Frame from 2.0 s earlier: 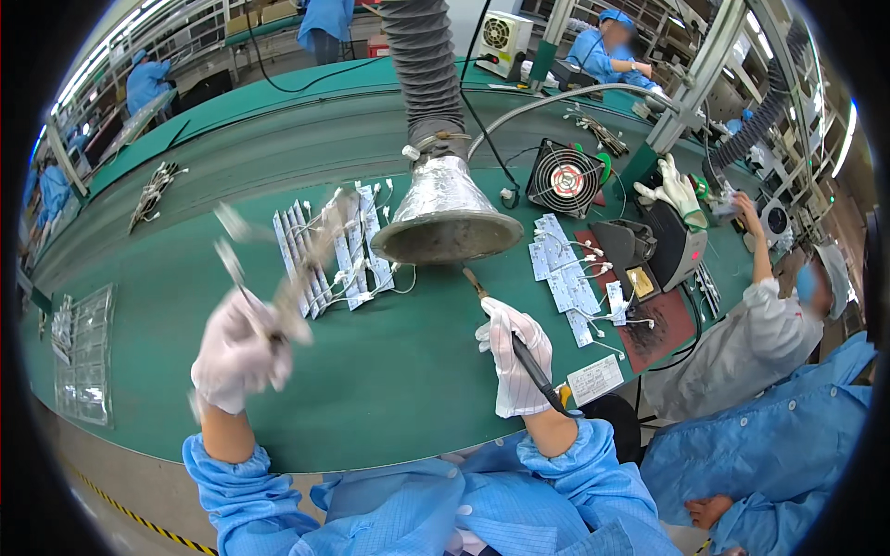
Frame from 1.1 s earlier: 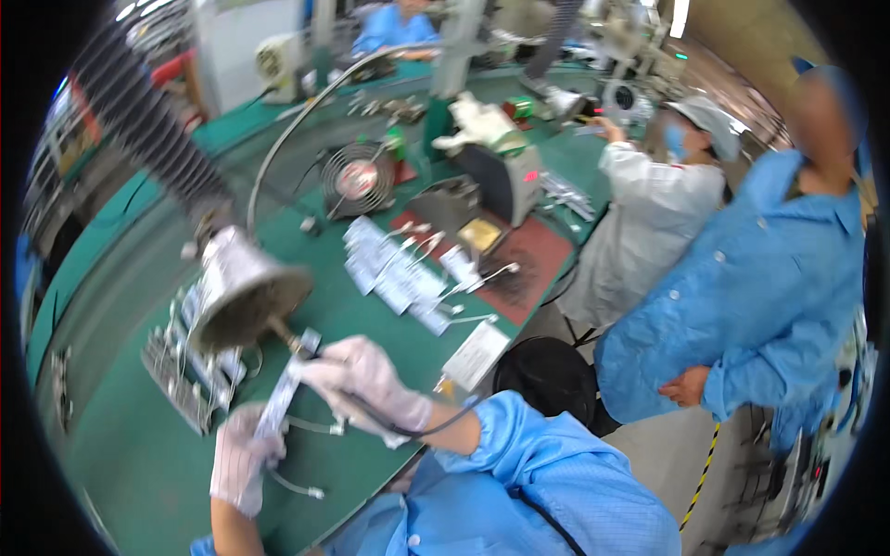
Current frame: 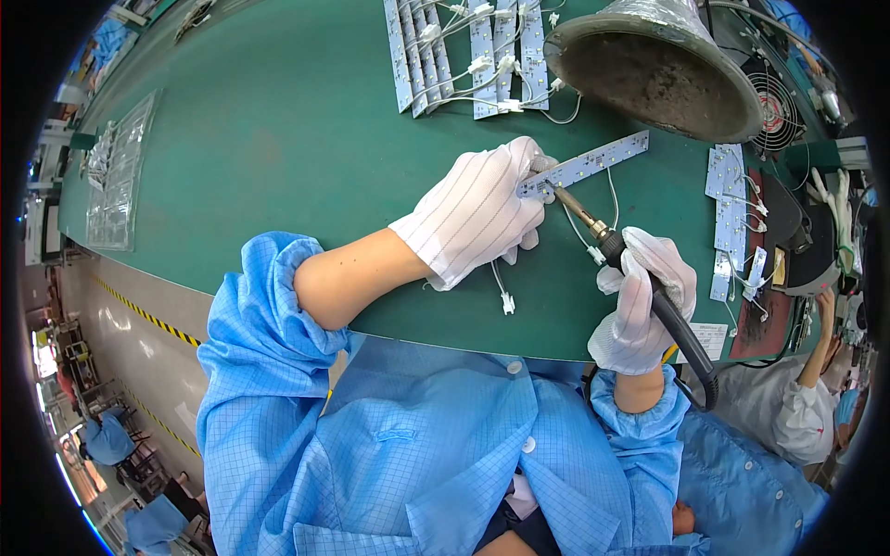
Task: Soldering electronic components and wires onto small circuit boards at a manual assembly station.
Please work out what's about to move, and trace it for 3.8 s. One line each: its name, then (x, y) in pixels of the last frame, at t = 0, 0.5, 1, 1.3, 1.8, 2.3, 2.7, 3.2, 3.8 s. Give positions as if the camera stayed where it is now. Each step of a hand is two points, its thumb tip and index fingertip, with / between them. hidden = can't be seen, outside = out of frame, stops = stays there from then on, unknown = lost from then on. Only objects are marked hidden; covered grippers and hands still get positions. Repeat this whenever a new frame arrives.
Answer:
soldering iron with black handle: (637, 278) (643, 280) (636, 279) (632, 277) (668, 279) (648, 285) (642, 285) stops
LED circuit strip with three wires: (556, 177) (553, 175) (554, 175) (551, 174) (555, 201) (539, 193) (538, 192) (533, 189) (530, 186)
left hand: (532, 201)/(539, 181) (533, 194)/(536, 179) (534, 195)/(536, 175) (531, 194)/(535, 172) (553, 225)/(539, 181) (544, 210)/(535, 186) stops
right hand: (628, 273)/(640, 237) (635, 275)/(648, 241) (622, 280)/(638, 247) (625, 274)/(636, 246) (651, 268)/(663, 255) (638, 284)/(654, 259) (639, 286)/(646, 254) stops

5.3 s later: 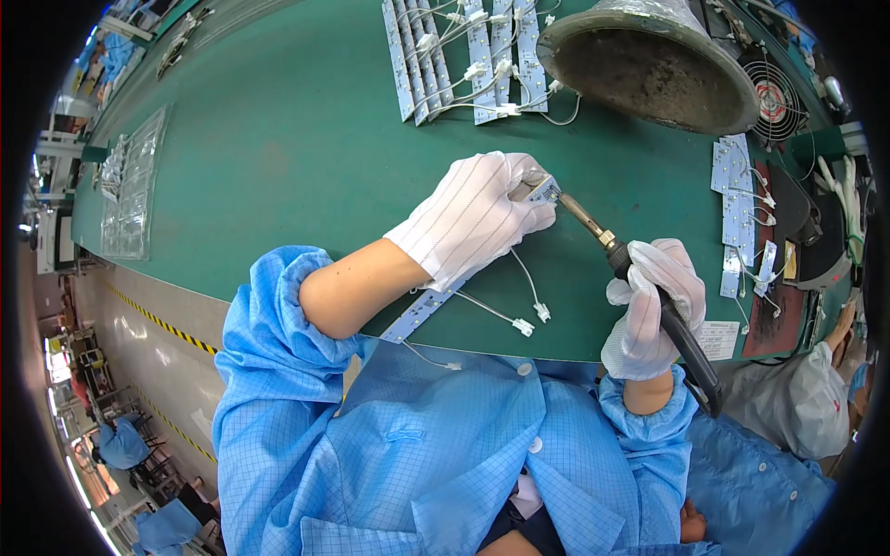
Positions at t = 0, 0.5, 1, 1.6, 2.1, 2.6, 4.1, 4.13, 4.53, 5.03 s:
soldering iron with black handle: (644, 285) (650, 286) (644, 285) (658, 276) (653, 263) (659, 274) (633, 288) stops
LED circuit strip with three wires: (456, 278) (467, 266) (468, 264) (429, 248) (212, 156) stops
LED circuit strip with three wires: (396, 60) (396, 60) (396, 60) (396, 60) (396, 60) (379, 39) (552, 191) stops
left hand: (547, 217)/(531, 204) (545, 212)/(524, 193) (544, 217)/(527, 197) (411, 278)/(411, 224) (243, 117)/(229, 116) (412, 73)/(378, 51) (534, 214)/(546, 191) (534, 213)/(544, 192) (535, 214)/(542, 193) (534, 212)/(546, 182)
right hand: (640, 288)/(648, 254) (646, 288)/(651, 254) (642, 287)/(647, 251) (653, 272)/(662, 245) (643, 257)/(650, 234) (640, 247)/(647, 228) (638, 287)/(636, 251) (637, 287)/(634, 252) (633, 287)/(636, 251) (629, 290)/(632, 256)

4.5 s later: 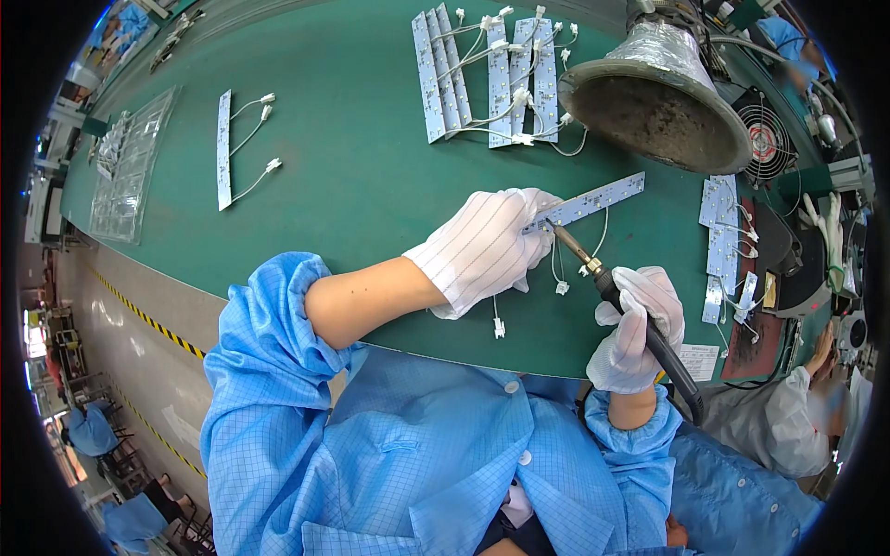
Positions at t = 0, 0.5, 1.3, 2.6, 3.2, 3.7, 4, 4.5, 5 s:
soldering iron with black handle: (626, 309) (623, 310) (628, 311) (657, 313) (638, 317) (635, 317) (645, 317) (638, 318) (660, 315)
LED circuit strip with three wires: (559, 215) (558, 216) (556, 215) (536, 241) (534, 234) (534, 233) (532, 234) (531, 231) (490, 270)
left hand: (539, 237)/(545, 218) (539, 235)/(550, 208) (540, 238)/(549, 220) (547, 262)/(534, 223) (548, 252)/(530, 230) (548, 249)/(534, 229) (546, 248)/(527, 226) (546, 245)/(528, 226) (528, 240)/(488, 197)
right hand: (628, 309)/(632, 277) (624, 312)/(628, 281) (631, 310)/(631, 282) (661, 308)/(660, 284) (639, 321)/(638, 290) (637, 320)/(640, 292) (643, 322)/(643, 291) (640, 320)/(640, 292) (653, 307)/(671, 290)

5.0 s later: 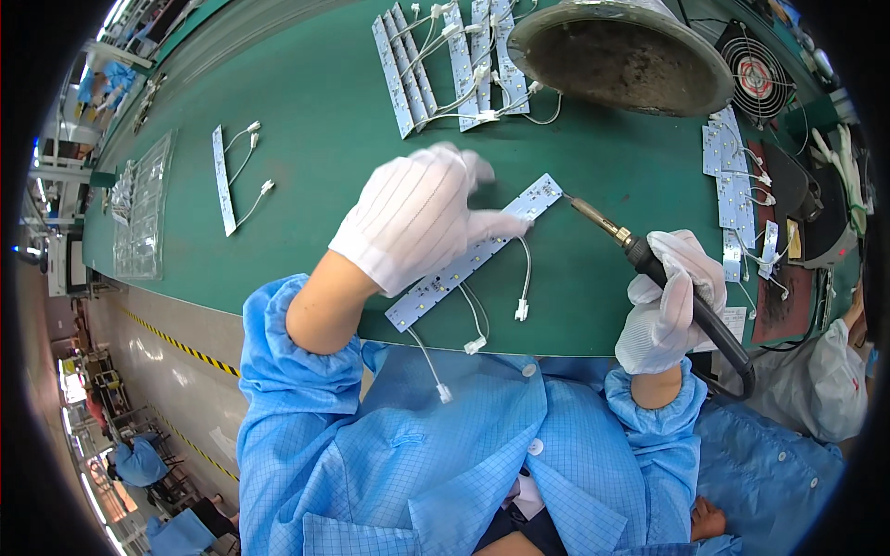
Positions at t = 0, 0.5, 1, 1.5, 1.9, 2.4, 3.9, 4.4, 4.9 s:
soldering iron with black handle: (665, 279) (655, 282) (646, 278) (657, 280) (646, 281) (644, 284) (650, 263) (657, 256) (655, 249)
LED circuit strip with three wires: (476, 254) (466, 268) (467, 268) (472, 264) (473, 263) (470, 265) (207, 175) (204, 165) (205, 173)
left hand: (511, 219)/(467, 182) (542, 221)/(534, 192) (542, 232)/(539, 192) (540, 220)/(532, 189) (541, 220)/(530, 187) (535, 229)/(523, 184) (205, 162)/(203, 164) (192, 143)/(202, 143) (190, 162)/(198, 171)
right hand: (656, 272)/(672, 249) (659, 287)/(655, 247) (651, 288)/(647, 254) (657, 285)/(658, 248) (648, 285)/(647, 251) (645, 280)/(646, 248) (639, 247)/(637, 226) (650, 242)/(643, 218) (652, 243)/(647, 216)

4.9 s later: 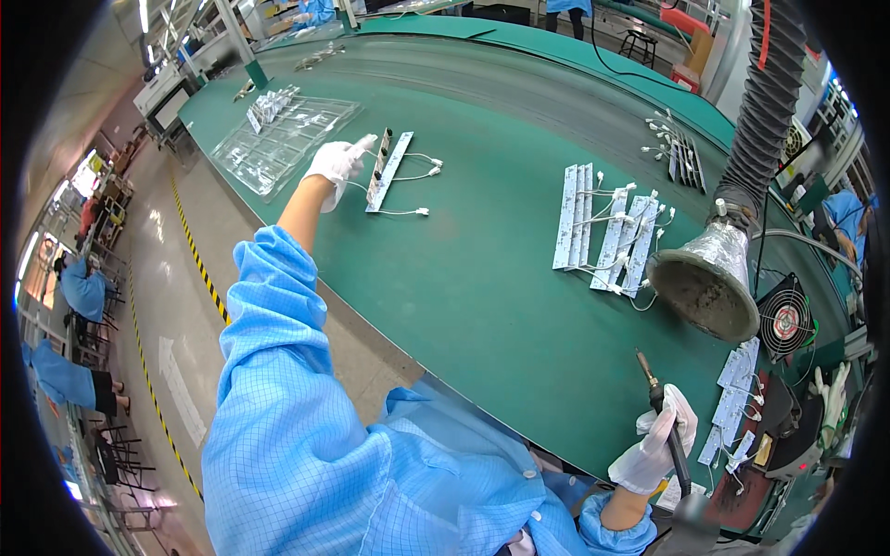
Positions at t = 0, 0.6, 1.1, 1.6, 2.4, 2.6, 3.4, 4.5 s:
soldering iron with black handle: (666, 417) (666, 418) (667, 427) (671, 427) (673, 431) (656, 433) (655, 432) (661, 437)
LED circuit strip with three wires: (565, 217) (565, 217) (565, 217) (582, 181) (619, 360) stops
left hand: (371, 146)/(365, 157) (375, 168)/(371, 180) (568, 243)/(548, 199) (569, 205)/(570, 197) (599, 377)/(585, 369) (598, 374)/(582, 371) (598, 379)/(583, 367) (601, 386)/(581, 366)
right hand: (667, 411)/(671, 395) (667, 413)/(670, 399) (668, 406)/(669, 389) (662, 408)/(665, 400) (689, 418)/(681, 405) (657, 422)/(664, 412) (658, 427)/(660, 414) (668, 430)/(663, 417)

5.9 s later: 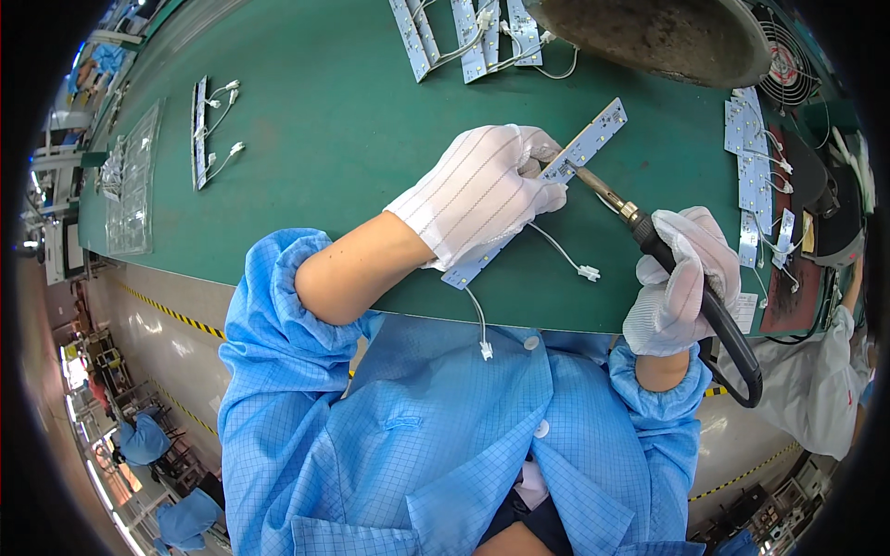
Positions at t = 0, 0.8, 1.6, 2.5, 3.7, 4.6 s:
soldering iron with black handle: (673, 261) (676, 265) (685, 261) (683, 256) (687, 258) (711, 243)
LED circuit strip with three wires: (542, 183) (540, 179) (496, 235) (505, 242) (503, 240) (415, 174)
left hand: (561, 199)/(549, 170) (556, 194)/(544, 167) (560, 180)/(543, 171) (574, 191)/(551, 173) (570, 186)/(549, 169) (410, 200)/(406, 157)
right hand: (686, 263)/(672, 226) (692, 258)/(676, 225) (695, 255)/(684, 227) (704, 259)/(685, 219) (675, 247)/(697, 224) (719, 234)/(713, 202)

